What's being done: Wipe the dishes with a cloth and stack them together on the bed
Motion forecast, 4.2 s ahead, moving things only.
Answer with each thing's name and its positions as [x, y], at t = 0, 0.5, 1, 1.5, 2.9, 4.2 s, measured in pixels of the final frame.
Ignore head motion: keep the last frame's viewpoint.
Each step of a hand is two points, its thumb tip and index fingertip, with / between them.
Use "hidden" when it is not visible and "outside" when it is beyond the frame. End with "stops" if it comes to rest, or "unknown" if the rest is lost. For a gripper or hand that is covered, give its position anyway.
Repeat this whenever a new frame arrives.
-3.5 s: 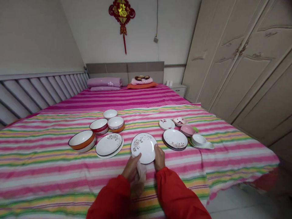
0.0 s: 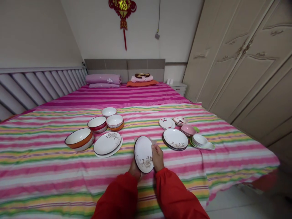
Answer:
pale pink cloth: [130, 166] [132, 159] [130, 171] [132, 157] [133, 159] [132, 165]
white floral plate with dark rim: [144, 155] [143, 154] [140, 152] [169, 141] [176, 137] [176, 137]
white floral plate with dark rim: [108, 143] [108, 143] [108, 143] [108, 143] [108, 143] [129, 140]
right hand: [152, 144]/[152, 150] [152, 145]/[151, 149] [153, 145]/[152, 149] [181, 144]/[181, 148] [143, 140]/[145, 143] [138, 142]/[141, 140]

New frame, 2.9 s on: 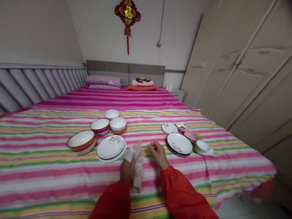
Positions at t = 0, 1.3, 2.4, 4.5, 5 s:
pale pink cloth: [137, 164] [136, 171] [140, 171] hidden [146, 148]
white floral plate with dark rim: [111, 147] [134, 144] [146, 150] [148, 151] [148, 153]
left hand: [133, 156]/[135, 156] [135, 157]/[133, 168] [135, 144]/[142, 143] unknown
right hand: [149, 145]/[150, 148] [143, 146]/[145, 144] [154, 150]/[153, 147] [160, 147]/[154, 150] [160, 147]/[153, 151]

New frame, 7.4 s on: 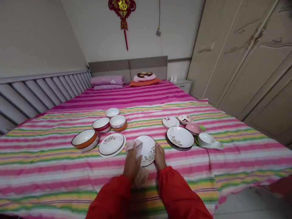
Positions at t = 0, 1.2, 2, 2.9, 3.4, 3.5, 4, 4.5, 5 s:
pale pink cloth: [139, 163] [139, 153] [134, 174] [129, 164] [149, 178] [142, 175] [146, 173] [150, 175] [131, 166]
white floral plate with dark rim: [145, 150] [143, 150] [143, 149] [144, 150] [146, 147] [145, 147] [144, 147] [151, 149] [145, 148]
left hand: [141, 155]/[138, 142] [144, 166]/[148, 156] [139, 149]/[138, 149] [140, 150]/[139, 150] [147, 154]/[148, 157] [146, 153]/[144, 153] [130, 144]/[145, 144] [149, 145]/[155, 148] [126, 144]/[131, 141]

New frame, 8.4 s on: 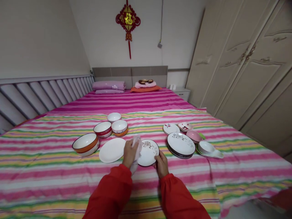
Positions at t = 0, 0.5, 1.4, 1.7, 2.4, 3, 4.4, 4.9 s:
pale pink cloth: [136, 152] [156, 150] [154, 158] [131, 162] [133, 165] [151, 180] [141, 171] [138, 179]
left hand: [139, 141]/[138, 143] [157, 151]/[158, 143] [154, 166]/[156, 155] [127, 155]/[131, 149] [139, 150]/[138, 147] [145, 157]/[143, 156] [143, 152]/[142, 152] [146, 158]/[144, 155]
right hand: [155, 157]/[153, 149] [156, 151]/[154, 151] [158, 150]/[156, 155] [157, 149]/[155, 155] [156, 149]/[153, 150] [160, 149]/[156, 149] [160, 148]/[156, 151] [158, 149]/[154, 150]

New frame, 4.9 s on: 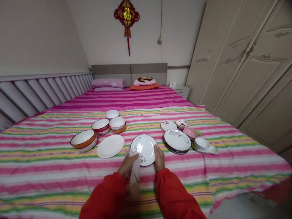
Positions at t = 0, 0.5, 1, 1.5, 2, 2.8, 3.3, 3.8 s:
pale pink cloth: [135, 173] [142, 168] [127, 150] [148, 148] [144, 148] [138, 163] [137, 164] hidden
white floral plate with dark rim: [144, 150] [146, 150] [144, 153] [141, 152] [144, 158] [145, 154] [143, 153] [166, 146]
left hand: [142, 153]/[141, 150] [143, 152]/[142, 151] [137, 147]/[134, 142] [151, 163]/[154, 152] [143, 142]/[147, 138] [131, 148]/[132, 150] [128, 152]/[129, 150] unknown
right hand: [155, 144]/[151, 146] [157, 144]/[153, 147] [155, 145]/[150, 148] [155, 145]/[151, 149] [151, 146]/[150, 152] [154, 146]/[154, 154] [154, 147]/[151, 153] [175, 148]/[170, 151]

